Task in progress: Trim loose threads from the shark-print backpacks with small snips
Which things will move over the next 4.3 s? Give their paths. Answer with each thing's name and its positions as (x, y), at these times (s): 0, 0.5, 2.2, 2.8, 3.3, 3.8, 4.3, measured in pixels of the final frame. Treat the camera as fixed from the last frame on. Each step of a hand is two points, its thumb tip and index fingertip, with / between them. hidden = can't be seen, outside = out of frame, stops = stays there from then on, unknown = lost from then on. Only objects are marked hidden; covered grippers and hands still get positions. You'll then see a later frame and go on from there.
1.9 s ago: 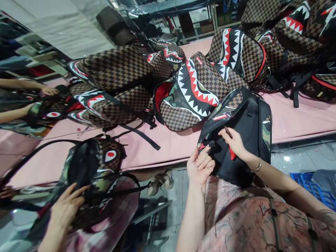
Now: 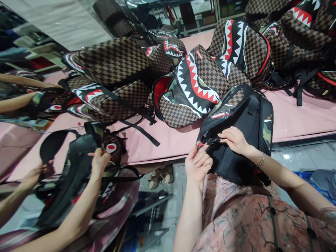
shark-print backpack with black padded back: (240, 132) (240, 132) (236, 135) (237, 137) (236, 137) (235, 135) (234, 136)
small red-handled thread snips: (223, 139) (223, 140) (241, 137) (244, 145) (252, 138) (261, 151) (256, 148)
left hand: (197, 146)/(207, 143) (198, 146)/(207, 141) (197, 155)/(196, 153) (212, 141)/(209, 132) (241, 146)/(238, 141) (240, 145)/(238, 141) (242, 146)/(240, 141)
right hand: (221, 140)/(218, 137) (222, 140)/(219, 138) (235, 125)/(235, 126) (233, 136)/(236, 138) (243, 138)/(247, 134) (258, 140)/(256, 143) (252, 147)/(253, 148)

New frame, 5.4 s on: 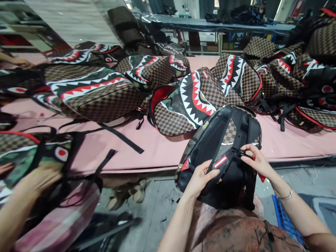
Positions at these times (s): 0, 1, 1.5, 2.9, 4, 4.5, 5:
shark-print backpack with black padded back: (224, 155) (209, 162) (204, 165) (200, 168) (204, 165) stops
small red-handled thread snips: (248, 156) (228, 157) (216, 163) (224, 151) stops
left hand: (221, 172)/(221, 165) (204, 185)/(210, 175) (201, 187)/(207, 177) (192, 185)/(201, 173) (197, 178)/(202, 171) (200, 177)/(205, 168) (201, 176)/(207, 167)
right hand: (242, 157)/(242, 154) (224, 162)/(227, 159) (212, 170)/(216, 165) (223, 155)/(221, 150) (220, 157)/(217, 153) (220, 157)/(217, 154) (222, 156)/(219, 153)

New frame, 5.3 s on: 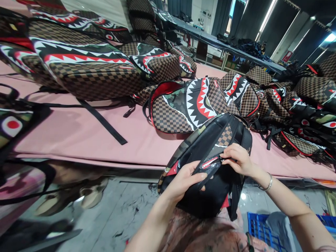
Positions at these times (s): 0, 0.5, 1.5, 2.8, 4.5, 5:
shark-print backpack with black padded back: (210, 165) (211, 164) (220, 163) (220, 161) (221, 164) (202, 167)
small red-handled thread snips: (225, 159) (225, 164) (247, 186) (235, 184) (258, 173) (247, 174)
left hand: (209, 175)/(211, 169) (217, 175)/(218, 168) (238, 181)/(238, 169) (222, 172)/(223, 175) (186, 160)/(177, 140) (160, 172)/(158, 177)
right hand: (223, 162)/(221, 158) (224, 167)/(222, 162) (243, 189)/(245, 183) (228, 174)/(228, 174) (255, 167)/(249, 167) (240, 173)/(236, 170)

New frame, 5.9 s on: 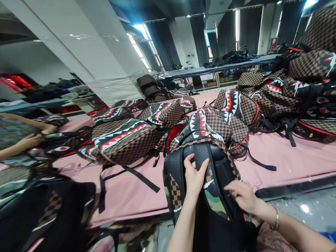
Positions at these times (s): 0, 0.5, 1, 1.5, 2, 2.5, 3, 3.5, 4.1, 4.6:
shark-print backpack with black padded back: (206, 195) (221, 190) (239, 186) (239, 189) (237, 189) (231, 190) (230, 191) (229, 198) (231, 198) (228, 195)
small red-handled thread snips: (232, 193) (259, 168) (264, 148) (266, 154) (276, 164) (260, 166) (254, 164) (261, 153) (253, 139) (266, 150)
left hand: (207, 160)/(195, 156) (220, 163)/(208, 150) (255, 161)/(254, 151) (260, 156)/(258, 154) (250, 158)/(250, 163) (234, 161)/(233, 165) (235, 162)/(234, 165) (245, 187)/(249, 189) (262, 196)/(264, 198) (260, 200)/(264, 202)
right hand: (233, 191)/(226, 187) (249, 168)/(253, 172) (262, 146)/(258, 155) (264, 151)/(257, 157) (272, 164)/(269, 156) (255, 171)/(253, 161) (250, 168)/(246, 159) (255, 156)/(250, 154) (243, 138)/(248, 144) (261, 152)/(259, 149)

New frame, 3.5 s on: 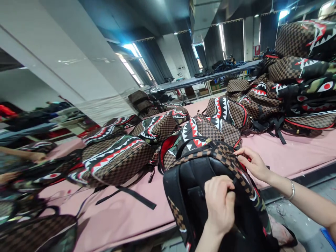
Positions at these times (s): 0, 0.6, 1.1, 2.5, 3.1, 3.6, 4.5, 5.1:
shark-print backpack with black padded back: (215, 202) (217, 201) (215, 200) (224, 174) (221, 173) (221, 171) (222, 168) (223, 168)
small red-handled thread snips: (244, 155) (236, 143) (249, 152) (278, 197) (262, 197) (251, 189) (257, 197) (260, 196)
left hand: (229, 189)/(234, 190) (246, 196)/(249, 197) (245, 200)/(249, 201) (231, 190)/(229, 179) (246, 213)/(246, 207) (237, 202)/(238, 215) (243, 201)/(244, 216) (246, 201)/(246, 215)
right hand: (238, 159)/(234, 157) (226, 143)/(231, 148) (243, 154)/(242, 152) (269, 195)/(267, 191) (254, 200)/(257, 200) (247, 194)/(246, 189) (258, 202)/(258, 200) (261, 202)/(258, 199)

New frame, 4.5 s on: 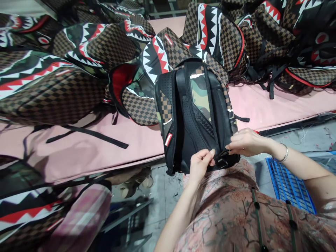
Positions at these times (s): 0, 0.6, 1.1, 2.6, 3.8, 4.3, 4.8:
small red-handled thread snips: (230, 148) (233, 148) (236, 147) (237, 147) (237, 148) (232, 153) (224, 159)
left hand: (214, 151)/(212, 162) (218, 151)/(215, 162) (219, 152)/(216, 163) (221, 151)/(219, 162) (222, 151)/(218, 161) (216, 140)/(211, 147) (221, 142)/(213, 145)
right hand: (230, 153)/(230, 151) (233, 154)/(231, 150) (236, 154)/(235, 151) (237, 154)/(233, 150) (237, 154)/(237, 152) (225, 159)/(225, 149) (225, 159)/(224, 162)

